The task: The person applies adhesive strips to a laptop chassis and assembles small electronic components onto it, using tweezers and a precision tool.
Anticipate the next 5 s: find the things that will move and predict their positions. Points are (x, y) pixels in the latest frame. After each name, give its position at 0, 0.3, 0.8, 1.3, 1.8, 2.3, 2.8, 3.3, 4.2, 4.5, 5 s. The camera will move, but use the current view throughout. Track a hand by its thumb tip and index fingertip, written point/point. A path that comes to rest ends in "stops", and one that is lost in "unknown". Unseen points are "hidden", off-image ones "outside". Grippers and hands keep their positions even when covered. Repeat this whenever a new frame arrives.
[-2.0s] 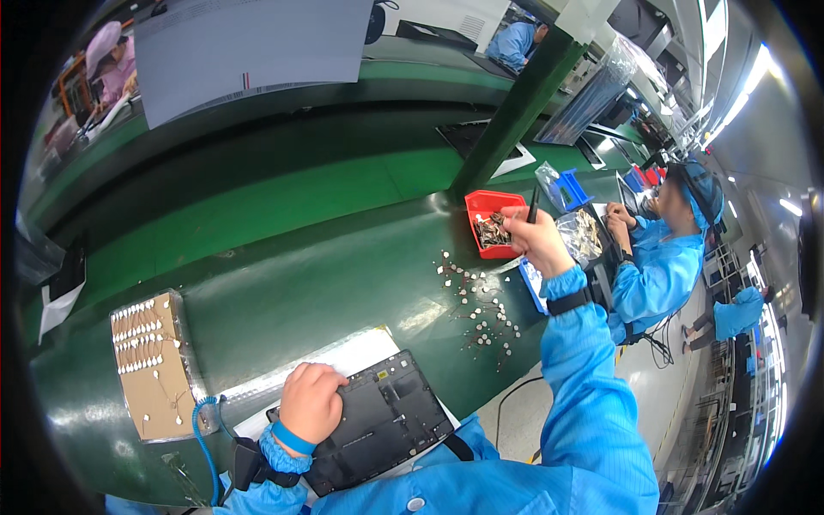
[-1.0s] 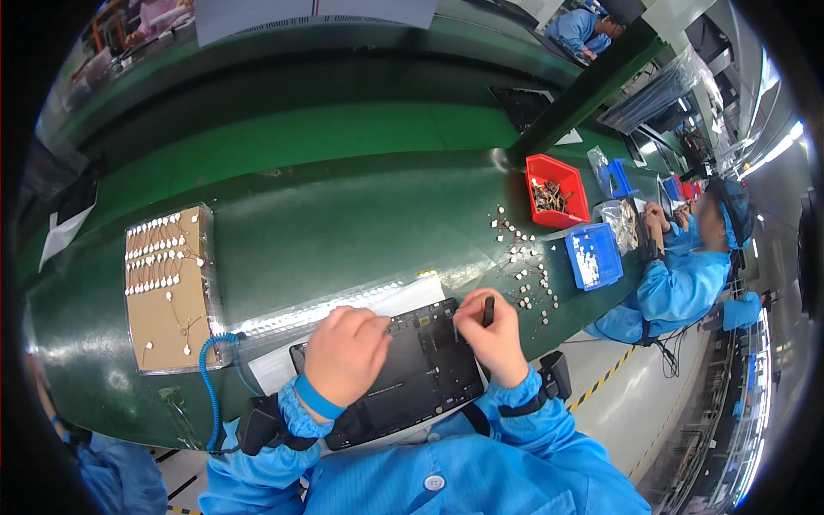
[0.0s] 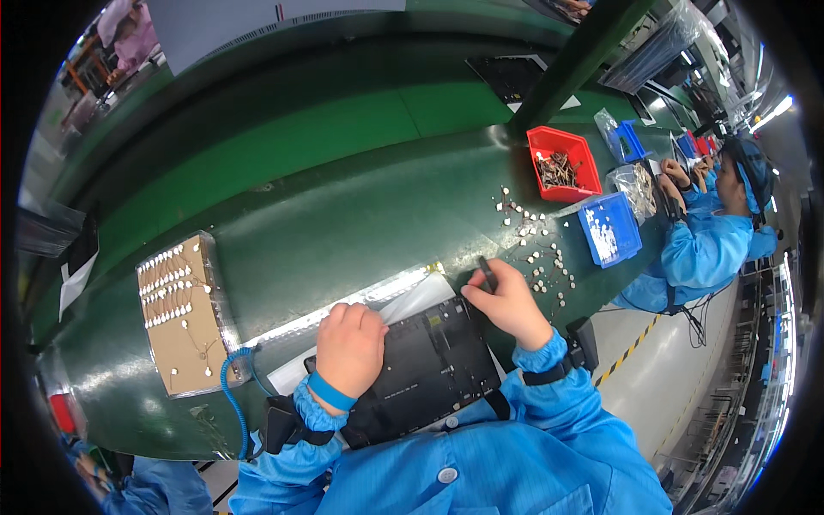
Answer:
black tweezers: (488, 274) (573, 310) (575, 295) (513, 287) (472, 292) (474, 296) (472, 296) (510, 308) (504, 313) (501, 315) (507, 306)
black laptop chassis with white foam sheet: (409, 373) (419, 364) (252, 120) (173, 191) stops
black laptop chassis with white foam sheet: (515, 80) (515, 80) (515, 80) (515, 80) (515, 80) (515, 80) (515, 80) (515, 80) (469, 73) (409, 91) (366, 59)
left hand: (381, 331)/(377, 324) (368, 332)/(364, 326) (226, 155)/(219, 147) (417, 314)/(424, 286) (432, 352)/(443, 314) (434, 355)/(446, 316) (432, 354)/(444, 316) (429, 344)/(438, 310) (417, 119)/(419, 114) (318, 110)/(320, 108) (281, 59)/(255, 53)
right hand: (469, 292)/(478, 289) (604, 270)/(569, 301) (580, 283)/(559, 291) (484, 296)/(497, 278) (445, 297)/(459, 287) (447, 298)/(461, 288) (447, 297)/(462, 288) (477, 312)/(495, 300) (478, 314)/(498, 306) (474, 317)/(495, 307) (479, 309)/(498, 301)

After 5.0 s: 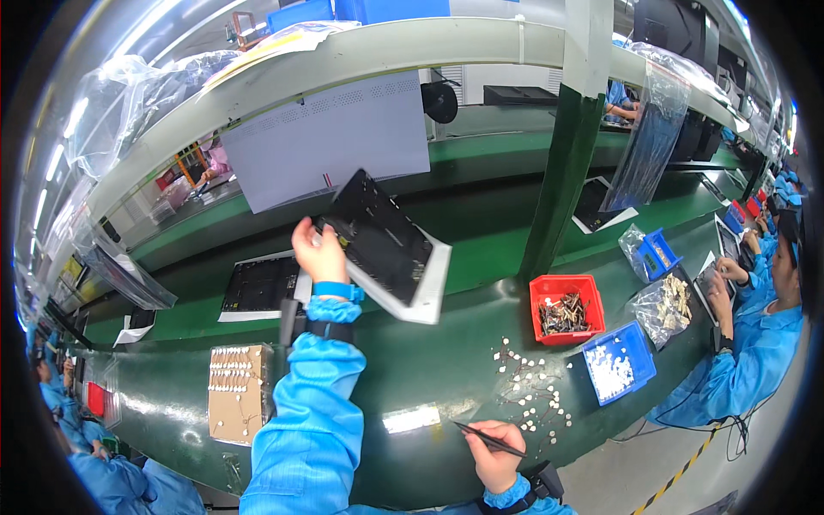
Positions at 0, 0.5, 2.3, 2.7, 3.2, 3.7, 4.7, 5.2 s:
black tweezers: (491, 439) (501, 436) (446, 434) (444, 435) (443, 435) (441, 436) (571, 446) (591, 447)
black laptop chassis with white foam sheet: (377, 238) (281, 487) (369, 450) (371, 451) (373, 452) (372, 452) (391, 455) (393, 464)
left hand: (324, 228)/(305, 220) (230, 392)/(242, 386) (385, 442)/(389, 435) (384, 441)/(392, 434) (388, 442)/(397, 433) (390, 441)/(395, 430) (372, 433)/(384, 427) (372, 432)/(384, 427)
right hand: (465, 438)/(483, 434) (477, 433)/(494, 430) (424, 437)/(438, 432) (423, 437)/(437, 431) (423, 437)/(436, 431) (421, 436)/(434, 432) (551, 440)/(548, 438) (566, 442)/(571, 442)

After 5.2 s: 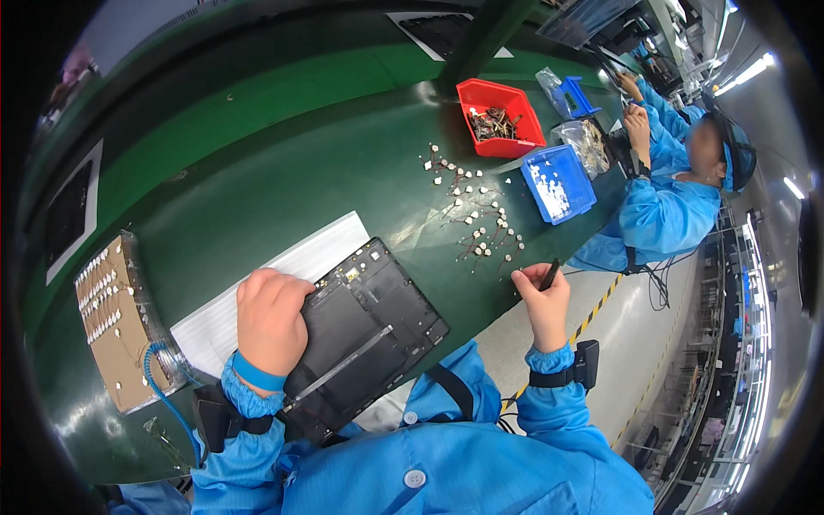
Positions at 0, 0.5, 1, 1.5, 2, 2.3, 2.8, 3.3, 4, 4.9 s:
black tweezers: (548, 277) (431, 356) (414, 355) (400, 359) (499, 109) (479, 112) (512, 93) (483, 161) (409, 285) (389, 215)
black laptop chassis with white foam sheet: (354, 341) (347, 346) (338, 347) (350, 341) (355, 336) (351, 332) (350, 339) (343, 341) (336, 346) (334, 345)
left hand: (292, 304)/(307, 290) (293, 300)/(310, 288) (295, 301)/(310, 290) (293, 306)/(309, 293) (299, 310)/(312, 297) (303, 311)/(313, 299) (305, 308)/(314, 298) (302, 308)/(314, 296) (309, 306)/(320, 292) (314, 307)/(324, 291)
right hand: (519, 273)/(523, 273) (421, 358)/(424, 352) (415, 364)/(422, 356) (409, 365)/(418, 347) (495, 122)/(501, 118) (476, 125)/(487, 122) (500, 104)/(506, 102) (447, 161)/(448, 163) (400, 287)/(396, 275) (391, 242)/(397, 232)

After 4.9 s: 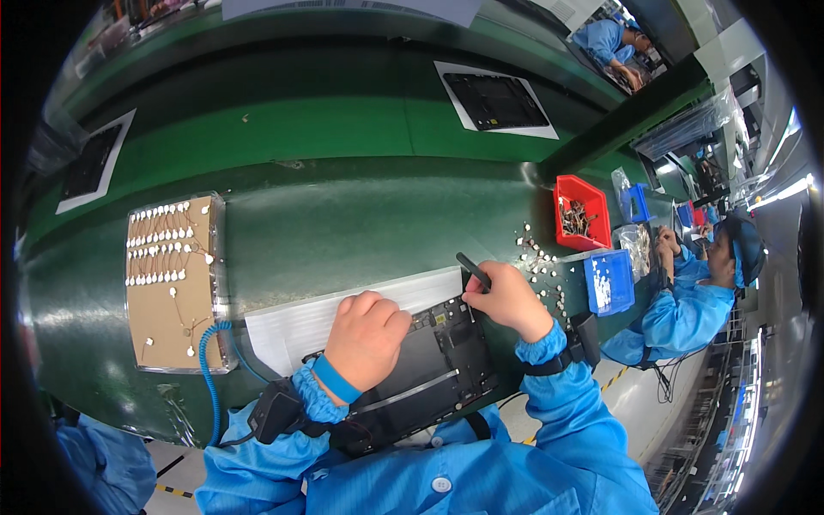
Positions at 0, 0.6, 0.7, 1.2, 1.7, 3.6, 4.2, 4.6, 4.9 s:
black tweezers: (474, 272) (475, 280) (477, 279) (548, 282) (595, 335) (493, 326) (506, 322) (490, 320) (488, 321)
black laptop chassis with white foam sheet: (409, 373) (417, 374) (418, 372) (421, 342) (249, 95) (164, 139) stops
black laptop chassis with white foam sheet: (496, 100) (496, 100) (496, 100) (496, 100) (496, 100) (496, 100) (496, 100) (496, 100) (415, 95)
left hand: (392, 334)/(407, 323) (391, 319)/(389, 283) (394, 322)/(386, 297) (377, 290)/(375, 287) (211, 126)/(201, 125) (434, 388)/(448, 348) (409, 286)/(421, 260) (351, 131)/(352, 127) (340, 121)/(340, 118)
right hand: (469, 295)/(475, 288) (470, 294)/(473, 290) (471, 292)/(473, 288) (525, 284)/(523, 276) (601, 315)/(581, 328) (468, 323)/(482, 319) (475, 321)/(493, 316) (465, 319)/(481, 316) (462, 320)/(480, 317)

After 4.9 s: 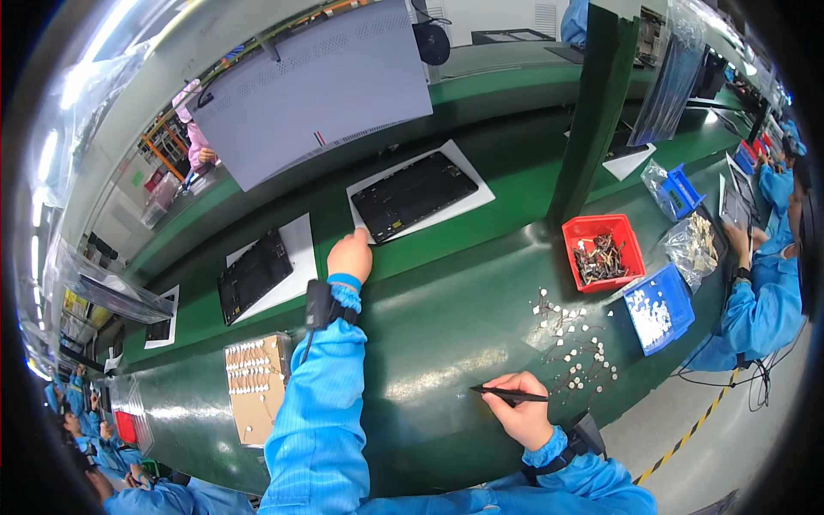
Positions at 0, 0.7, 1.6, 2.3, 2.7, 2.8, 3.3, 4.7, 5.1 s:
black tweezers: (511, 394) (515, 389) (553, 372) (474, 405) (470, 412) (469, 412) (468, 413) (464, 417) (478, 418)
black laptop chassis with white foam sheet: (413, 196) (317, 226) (421, 464) (399, 453) (399, 451) (401, 451) (404, 452) (398, 450) (398, 448)
left hand: (359, 245)/(359, 242) (239, 239)/(229, 228) (448, 389)/(446, 371) (415, 415)/(418, 409) (407, 419)/(408, 415) (407, 419)/(409, 414) (408, 419)/(408, 414) (405, 418)/(403, 412) (404, 417)/(401, 414)
right hand: (486, 397)/(502, 392) (489, 389)/(502, 386) (533, 367)/(545, 365) (450, 412)/(464, 403) (445, 418)/(458, 412) (446, 419)/(457, 413) (445, 419)/(457, 413) (440, 421)/(450, 415) (452, 420)/(464, 414)

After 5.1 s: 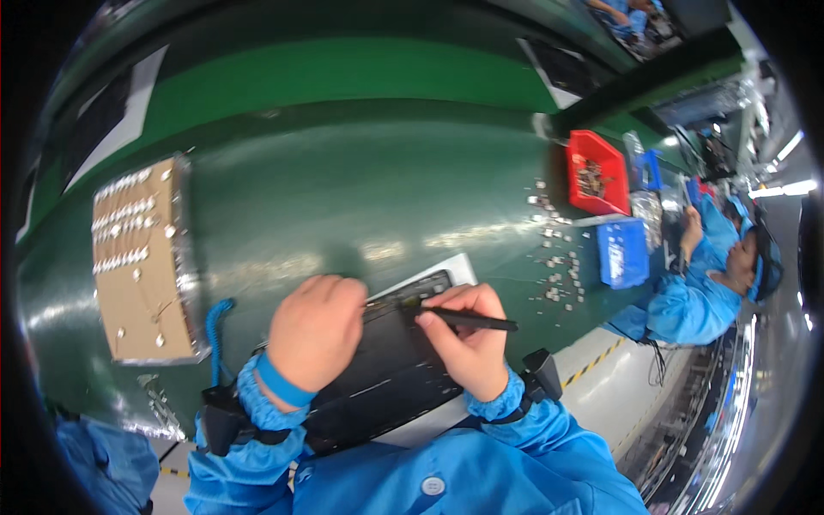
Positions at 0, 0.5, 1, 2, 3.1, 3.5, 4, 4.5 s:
black tweezers: (469, 318) (589, 321) (619, 329) (428, 385) (607, 159) (503, 274) (465, 259) (493, 254)
black laptop chassis with white foam sheet: (382, 364) (399, 360) (397, 361) (389, 356) (396, 363) stops
left hand: (358, 309)/(357, 305) (342, 307)/(344, 303) (340, 302)/(342, 299) (354, 296)/(355, 294) (349, 313)/(348, 311) (355, 308)/(354, 304) stops
right hand: (430, 319)/(449, 311) (582, 316)/(581, 309) (586, 319)/(586, 318) (439, 394)/(449, 383) (596, 170)/(602, 164) (469, 282)/(479, 282) (445, 273)/(460, 272) (466, 271)/(480, 269)

